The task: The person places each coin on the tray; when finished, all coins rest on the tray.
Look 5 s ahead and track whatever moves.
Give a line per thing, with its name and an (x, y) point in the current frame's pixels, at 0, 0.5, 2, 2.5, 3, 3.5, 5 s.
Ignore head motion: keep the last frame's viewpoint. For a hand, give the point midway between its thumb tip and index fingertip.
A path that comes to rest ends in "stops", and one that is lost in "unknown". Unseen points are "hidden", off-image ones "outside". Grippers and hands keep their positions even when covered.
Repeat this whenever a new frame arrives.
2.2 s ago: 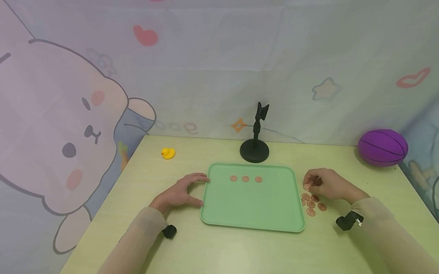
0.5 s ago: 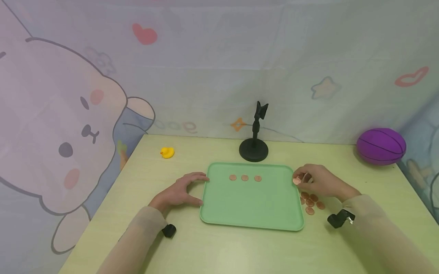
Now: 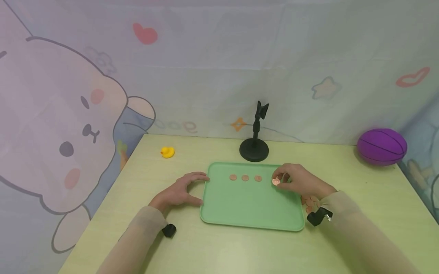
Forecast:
copper coin: (276, 182) (253, 184) (233, 188) stops
right hand: (269, 180) (249, 182) (232, 185) (234, 182) (252, 180) (272, 181) (304, 191)

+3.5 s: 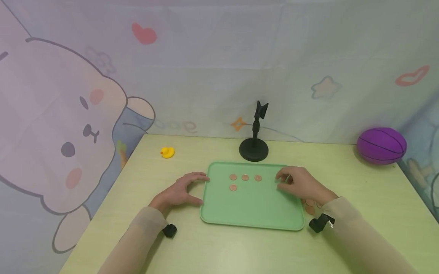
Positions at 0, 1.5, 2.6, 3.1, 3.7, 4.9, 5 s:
right hand: (272, 180) (304, 191) (306, 189) (309, 188) (307, 189) stops

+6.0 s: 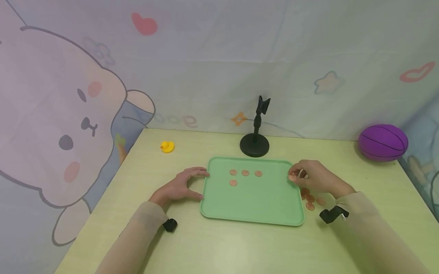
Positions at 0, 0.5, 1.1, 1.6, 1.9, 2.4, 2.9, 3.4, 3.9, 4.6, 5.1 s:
copper coin: (292, 177) (274, 178) (258, 181) (252, 184) (250, 184) (248, 184) stops
right hand: (284, 176) (267, 176) (253, 181) (248, 183) (247, 182) (244, 182) (241, 180) (241, 180) (245, 178) (284, 178) (306, 188)

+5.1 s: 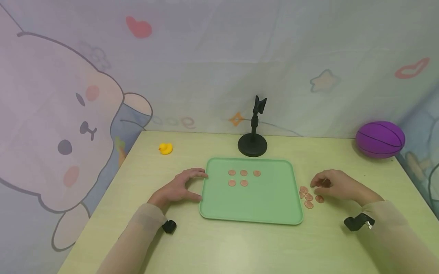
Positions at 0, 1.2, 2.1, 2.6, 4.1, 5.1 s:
copper coin: (320, 199) (319, 197) (317, 195) (315, 192) (314, 191) (283, 183)
right hand: (305, 187) (310, 194) (309, 191) (306, 190) (305, 189) (277, 183)

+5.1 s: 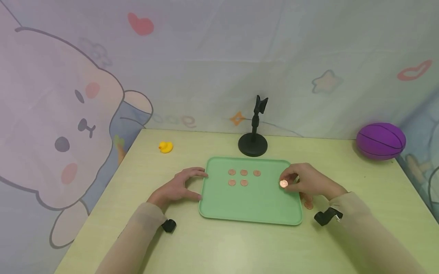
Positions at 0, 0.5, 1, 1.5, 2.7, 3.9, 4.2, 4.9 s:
copper coin: (283, 183) (270, 183) (264, 183) (260, 183) stops
right hand: (277, 183) (265, 182) (258, 181) (256, 180) (257, 179) (299, 187) stops

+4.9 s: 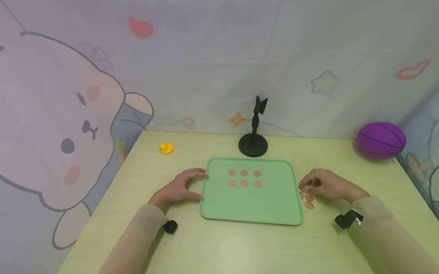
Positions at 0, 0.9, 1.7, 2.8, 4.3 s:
copper coin: (304, 190) (308, 189) (309, 190) (310, 190) (294, 179)
right hand: (297, 186) (300, 186) (301, 188) (301, 189) (286, 178)

